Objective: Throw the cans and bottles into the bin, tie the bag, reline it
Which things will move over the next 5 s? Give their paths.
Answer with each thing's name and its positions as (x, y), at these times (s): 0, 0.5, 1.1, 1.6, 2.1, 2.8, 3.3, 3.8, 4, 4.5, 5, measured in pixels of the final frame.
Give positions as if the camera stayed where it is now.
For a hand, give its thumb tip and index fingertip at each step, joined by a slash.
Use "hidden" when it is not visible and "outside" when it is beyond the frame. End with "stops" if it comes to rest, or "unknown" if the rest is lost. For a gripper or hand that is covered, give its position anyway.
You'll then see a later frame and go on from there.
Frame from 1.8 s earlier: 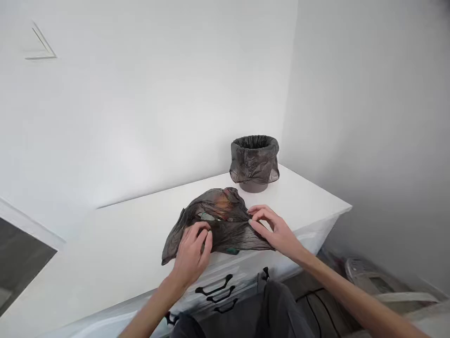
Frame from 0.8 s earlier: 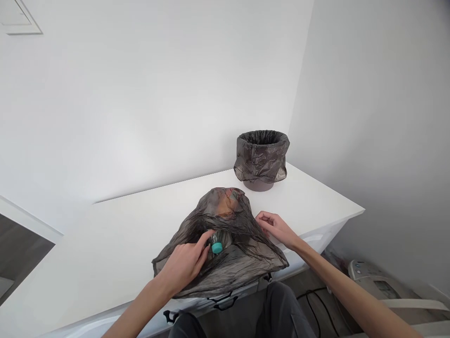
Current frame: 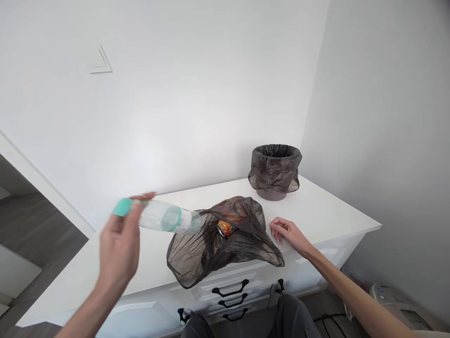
clear bottle with teal cap: (160, 216) (114, 221) (121, 219) stops
orange soda can: (225, 228) (225, 228) hidden hidden (225, 224) (124, 255) (117, 252) (110, 249) stops
left hand: (140, 203)/(148, 197) (115, 204)/(112, 204) (131, 219)/(98, 215) (213, 254)/(217, 243) (220, 227)/(221, 222) (116, 257)/(106, 252) unknown
right hand: (270, 223)/(273, 231) (265, 238)/(272, 238) (266, 236)/(274, 238) (267, 236)/(272, 237) (268, 231)/(269, 234) (267, 231)/(270, 236) (267, 232)/(269, 236) (266, 231)/(268, 235) (266, 230)/(268, 234) (267, 226)/(268, 231) (268, 226)/(268, 231)

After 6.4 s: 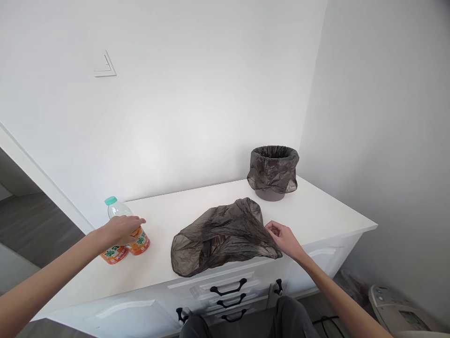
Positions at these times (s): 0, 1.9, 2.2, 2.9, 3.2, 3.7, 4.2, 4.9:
loose dark plastic bag: (225, 237) (221, 231) (221, 231) (211, 241) (207, 246) (208, 249) (207, 252) (207, 261)
clear bottle with teal cap: hidden (221, 226) (210, 229) (175, 237) (158, 208) (147, 211) (144, 213) (142, 211)
left hand: (138, 238)/(145, 227) (223, 228)/(221, 234) unknown
right hand: (264, 228)/(266, 235) (262, 233)/(259, 237) (263, 235)/(260, 238) (261, 235)/(254, 222) (261, 235)/(255, 226) (261, 234)/(256, 227) (261, 234)/(257, 228) (255, 234)/(253, 221)

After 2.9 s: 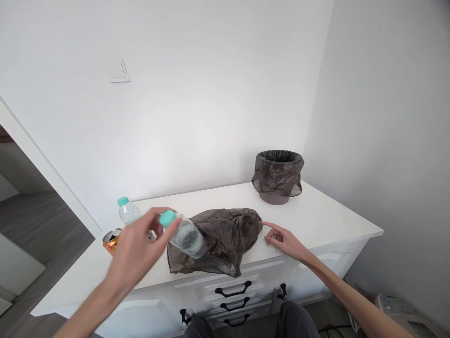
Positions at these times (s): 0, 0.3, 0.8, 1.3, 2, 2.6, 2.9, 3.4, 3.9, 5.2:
loose dark plastic bag: (219, 239) (216, 245) (216, 247) (215, 250) (216, 259) (221, 244) (221, 247) (212, 263) (225, 262) (218, 239)
clear bottle with teal cap: (184, 235) (167, 206) (156, 209) (153, 211) stops
left hand: (183, 218)/(175, 216) (167, 189)/(158, 189) (161, 193)/(152, 194) (158, 192)/(145, 192) (198, 248)/(194, 247) (202, 214)/(195, 201) (191, 225)/(195, 212) (197, 232)/(198, 223) (204, 246)/(204, 234) (181, 273)/(199, 260)
right hand: (267, 236)/(261, 223) (268, 236)/(261, 227) (268, 235)/(262, 228) (268, 235)/(263, 229) (262, 235)/(260, 222) (265, 221)/(267, 209) (272, 230)/(271, 223) (251, 241)/(254, 231) (262, 237)/(260, 216) (253, 252)/(243, 229)

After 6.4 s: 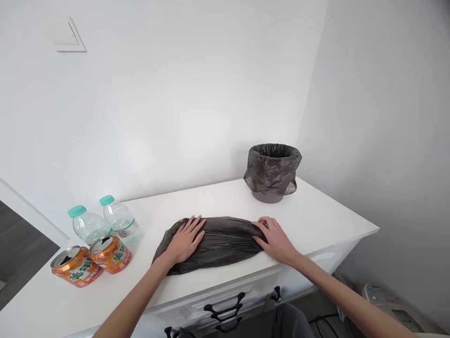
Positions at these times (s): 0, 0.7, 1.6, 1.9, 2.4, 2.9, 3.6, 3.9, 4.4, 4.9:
loose dark plastic bag: (212, 243) (224, 263) (218, 257) (221, 257) (220, 257) (224, 262) (285, 230) (288, 229) (306, 217) (302, 219)
left hand: (203, 235)/(206, 220) (242, 299)/(259, 284) (199, 277)/(205, 281) (189, 271)/(190, 244) (208, 274)/(210, 249) (199, 287)/(202, 258) (199, 272)/(200, 251) (199, 272)/(200, 250) (198, 274)/(199, 251) (186, 280)/(190, 254)
right hand: (256, 235)/(252, 225) (239, 261)/(235, 239) (230, 297)/(225, 278) (215, 248)/(218, 252) (218, 246)/(216, 236) (223, 258)/(228, 253) (274, 230)/(277, 214) (262, 236)/(266, 220) (283, 220)/(286, 206) (274, 170)/(279, 155)

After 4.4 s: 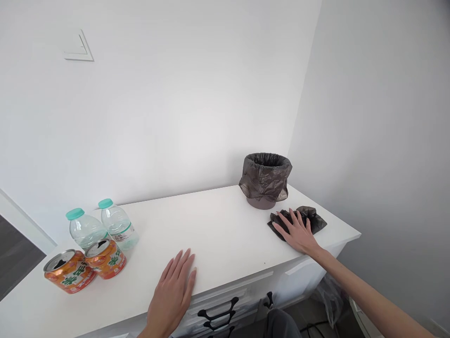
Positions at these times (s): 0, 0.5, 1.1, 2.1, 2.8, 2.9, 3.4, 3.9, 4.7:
small lined trash bin: (265, 179) (265, 179) (251, 185) (220, 208) (220, 208) (220, 208) (211, 218) stops
clear bottle with teal cap: (118, 224) (118, 224) (118, 224) (116, 232) (156, 162) (168, 156) (200, 190) (197, 196) hidden
left hand: (195, 276)/(197, 254) (183, 282)/(189, 256) (179, 280)/(184, 254) (112, 204)/(110, 198) (132, 142)/(135, 131) (146, 133)/(148, 122) (208, 170)/(211, 168) (206, 199)/(208, 194) (173, 218)/(185, 210)
right hand: (277, 225)/(279, 212) (269, 178)/(273, 164) (257, 174)/(260, 173) (259, 229)/(255, 232) (258, 181)/(254, 176) (248, 178)/(248, 171) (231, 186)/(234, 171) (252, 192)/(249, 190) (253, 227)/(251, 222)

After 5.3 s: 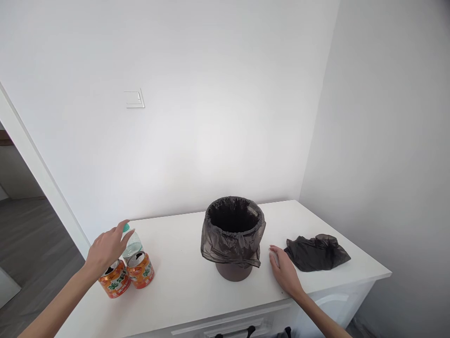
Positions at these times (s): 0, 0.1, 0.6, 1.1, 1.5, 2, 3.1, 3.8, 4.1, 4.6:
clear bottle with teal cap: (132, 243) (135, 242) (276, 192) hidden hidden hidden hidden hidden hidden hidden
orange soda can: (115, 280) (115, 280) (115, 280) (115, 280) (115, 280) (115, 280) hidden (200, 204) (235, 203) (241, 215)
orange soda can: (141, 269) (141, 269) (141, 269) (141, 269) (142, 270) (163, 232) (234, 221) stops
left hand: (134, 228)/(132, 223) (135, 226)/(134, 222) (216, 188)/(213, 179) (226, 213)/(232, 213) (148, 258)/(145, 245) (160, 235)/(156, 219) unknown

